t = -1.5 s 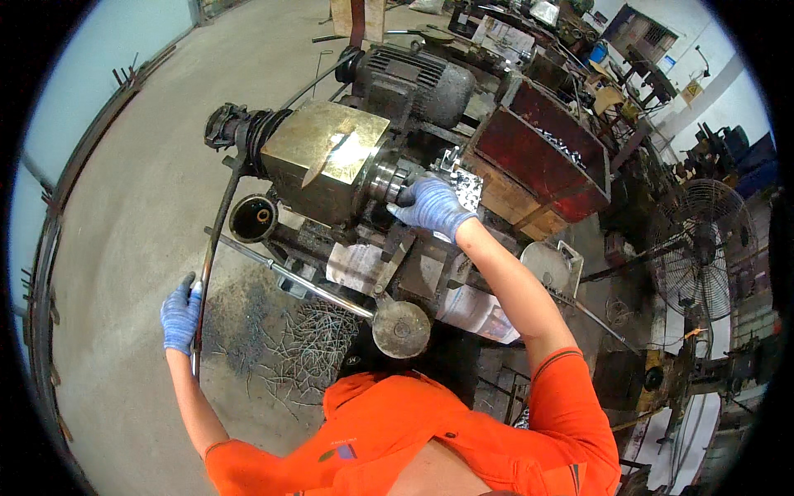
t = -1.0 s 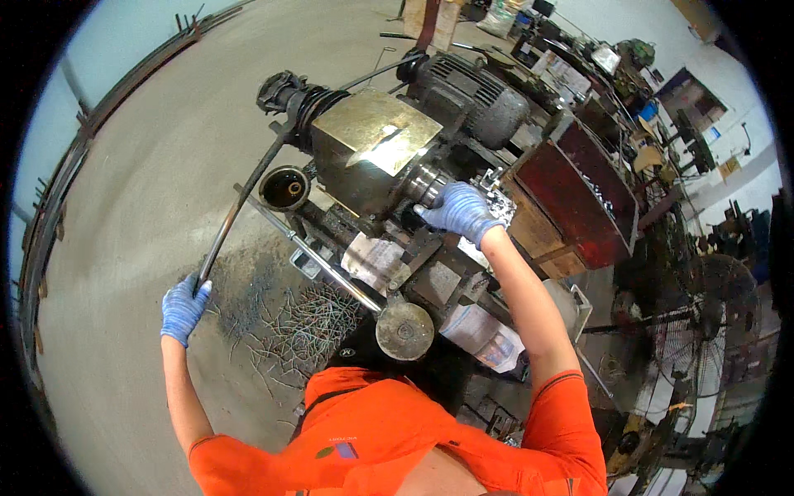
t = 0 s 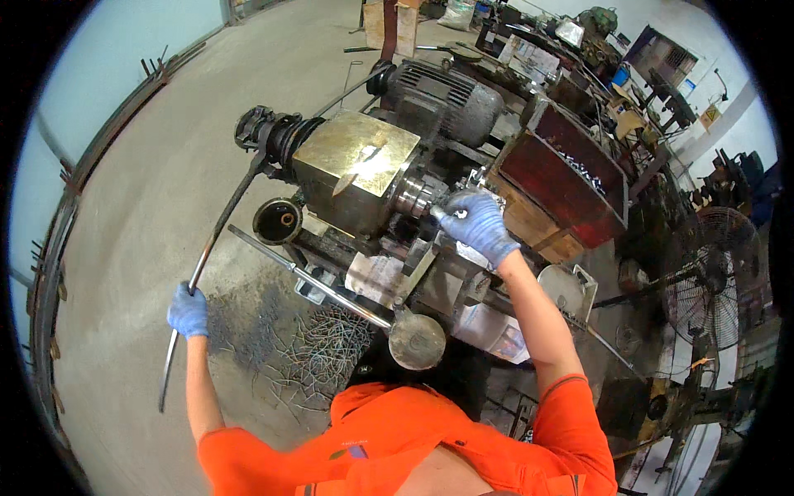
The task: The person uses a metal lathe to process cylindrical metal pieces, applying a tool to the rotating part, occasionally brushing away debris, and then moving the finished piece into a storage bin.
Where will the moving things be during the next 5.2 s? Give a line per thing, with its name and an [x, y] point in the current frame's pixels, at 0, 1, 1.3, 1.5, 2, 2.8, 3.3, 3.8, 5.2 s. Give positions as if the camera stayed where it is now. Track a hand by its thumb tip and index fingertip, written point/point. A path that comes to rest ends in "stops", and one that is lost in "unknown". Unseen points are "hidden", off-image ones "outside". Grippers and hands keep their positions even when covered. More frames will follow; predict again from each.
steel carriage lever on large disc: [608, 347] [608, 347] [608, 347] [612, 350] [611, 364] [575, 395] stops
shiny tool block carriage: [482, 215] [482, 215] [482, 215] [482, 215] [474, 226] [467, 221] stops
left hand: [190, 286]/[185, 284] [308, 286]/[300, 281] [298, 277]/[295, 273] [284, 279]/[279, 275] [242, 244]/[247, 250] [262, 237]/[265, 239] stops
right hand: [437, 214]/[451, 216] [576, 337]/[580, 339] [584, 337]/[587, 339] [597, 338]/[606, 335] [596, 356]/[607, 355] [573, 446]/[580, 450] [571, 447]/[578, 452] [570, 445]/[577, 450] [567, 451]/[574, 454]

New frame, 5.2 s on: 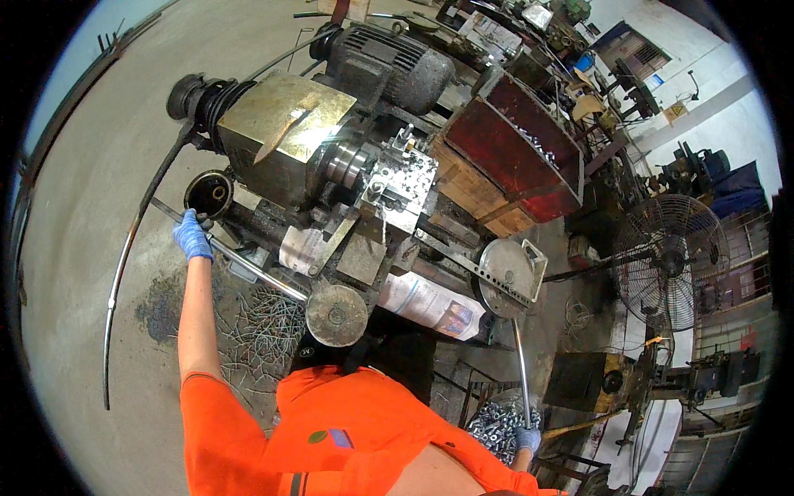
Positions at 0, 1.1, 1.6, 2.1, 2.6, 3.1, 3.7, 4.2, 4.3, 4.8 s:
steel carriage lever on large disc: [522, 372] [521, 374] [519, 374] [518, 373] [513, 376] [513, 377] [509, 377] [518, 373] [525, 367] [561, 309]
right hand: [521, 428]/[529, 432] [518, 431]/[525, 436] [515, 428]/[524, 429] [516, 430]/[523, 435] [509, 431]/[516, 438] [508, 435]/[514, 440] [503, 434]/[513, 439] [507, 398]/[515, 403] [516, 390]/[523, 395] [556, 313]/[567, 307]

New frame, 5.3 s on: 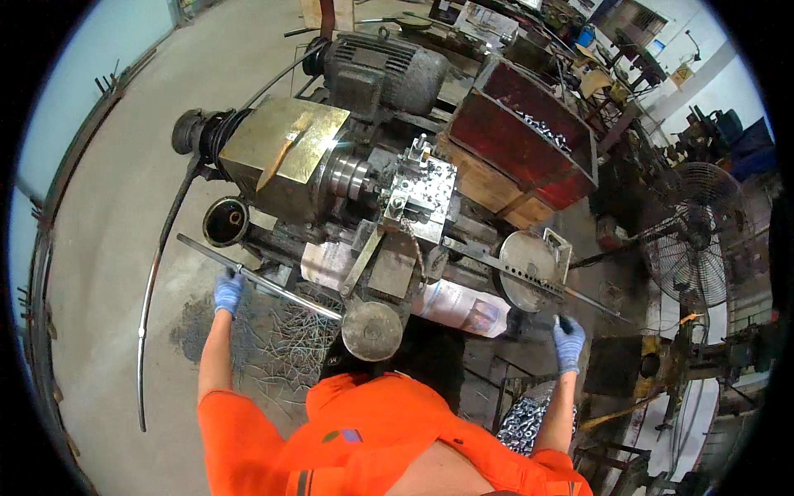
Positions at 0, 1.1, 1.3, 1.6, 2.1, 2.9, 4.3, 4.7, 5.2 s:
long curly metal shaving: [417, 248] [417, 248] [417, 248] [420, 238] [409, 221] [314, 234] hidden hidden hidden
left hand: [240, 271]/[239, 272] [273, 279]/[272, 270] [350, 231]/[344, 224] [387, 204]/[383, 198] [383, 207]/[374, 193] [242, 263]/[237, 261] [222, 344]/[219, 348] [224, 320]/[218, 314] [205, 310]/[196, 296]
right hand: [554, 318]/[560, 316] [422, 292]/[426, 273] [414, 285]/[421, 265] [418, 284]/[427, 267] [413, 262]/[427, 244] [464, 304]/[471, 289] [465, 306]/[466, 298] [464, 304]/[465, 296] [469, 294]/[471, 287]

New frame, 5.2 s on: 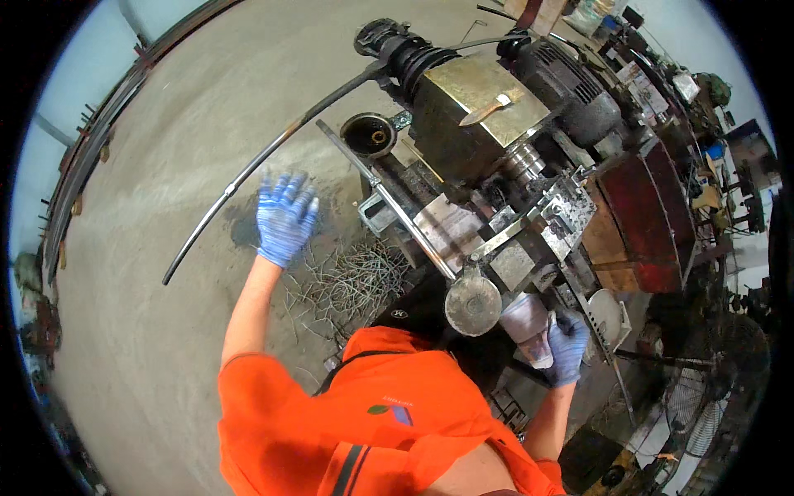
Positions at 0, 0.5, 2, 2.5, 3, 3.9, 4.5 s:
long bent steel clamping lever: [288, 131] [288, 137] [321, 145] [310, 154] stops
wooden-handled paintbrush: [493, 107] [493, 107] [493, 107] [493, 107] [490, 106] [545, 192] [532, 183]
small cylindrical metal piece: [538, 184] [538, 184] [542, 185] [672, 211] hidden hidden hidden
left hand: [311, 203]/[310, 186] [249, 172]/[239, 180] [293, 192]/[278, 198] [394, 130]/[386, 106] [467, 123]/[470, 104] [527, 204]/[529, 190] [507, 193]/[511, 179]
right hand: [552, 317]/[556, 311] [540, 214]/[549, 202] [515, 189]/[535, 196] [657, 213]/[669, 217] [572, 314]/[583, 310] [566, 349]/[571, 345] [561, 353]/[566, 351]

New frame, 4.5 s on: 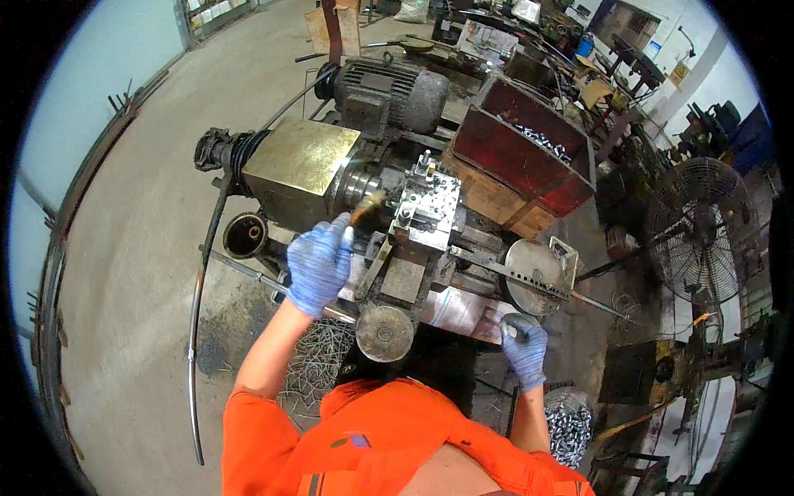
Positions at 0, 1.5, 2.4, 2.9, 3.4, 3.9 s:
wooden-handled paintbrush: [363, 208] [308, 166] stops
small cylindrical metal piece: hidden hidden hidden [498, 333] [428, 310] [415, 305]
left hand: [346, 231]/[344, 217] [250, 193]/[247, 186] [308, 278]/[300, 268] [408, 287]/[403, 282] [427, 309]/[415, 317] [416, 301]/[406, 310]
right hand: [504, 326]/[508, 321] [507, 358]/[509, 361] [551, 399]/[558, 406] [492, 351]/[492, 342] [420, 346]/[431, 337] [405, 343]/[419, 330]

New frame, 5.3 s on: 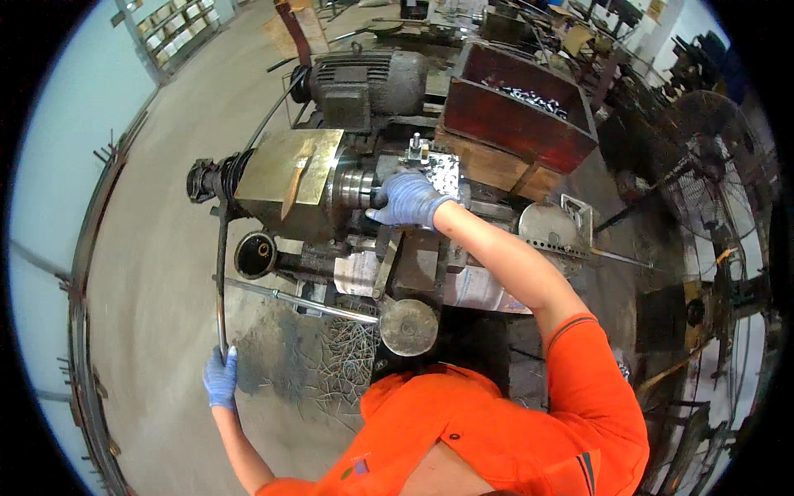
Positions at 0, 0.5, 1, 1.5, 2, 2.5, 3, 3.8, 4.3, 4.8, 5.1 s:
long bent steel clamping lever: [220, 285] [218, 300] [180, 296] [194, 305] stops
steel carriage lever on large disc: [620, 258] [620, 258] [620, 258] [620, 258] [621, 262] [626, 267] [605, 316] [604, 323] stops
shiny tool block carriage: [437, 176] [437, 176] [437, 176] [437, 176] [437, 176] [437, 190] [420, 190] stops
left hand: [233, 350]/[226, 353] [236, 372]/[227, 375] [176, 343]/[169, 339] [301, 307]/[294, 306] [293, 298]/[289, 297] [235, 288]/[239, 289] [243, 272]/[247, 274] stops
right hand: [372, 216]/[388, 204] [370, 215]/[391, 201] [372, 210]/[398, 203] [493, 206]/[501, 200] [587, 254]/[595, 254] [609, 266]/[619, 258] [611, 346]/[620, 349] [613, 378]/[621, 379] [613, 375]/[622, 375] [612, 378]/[620, 378] [612, 381]/[620, 383]

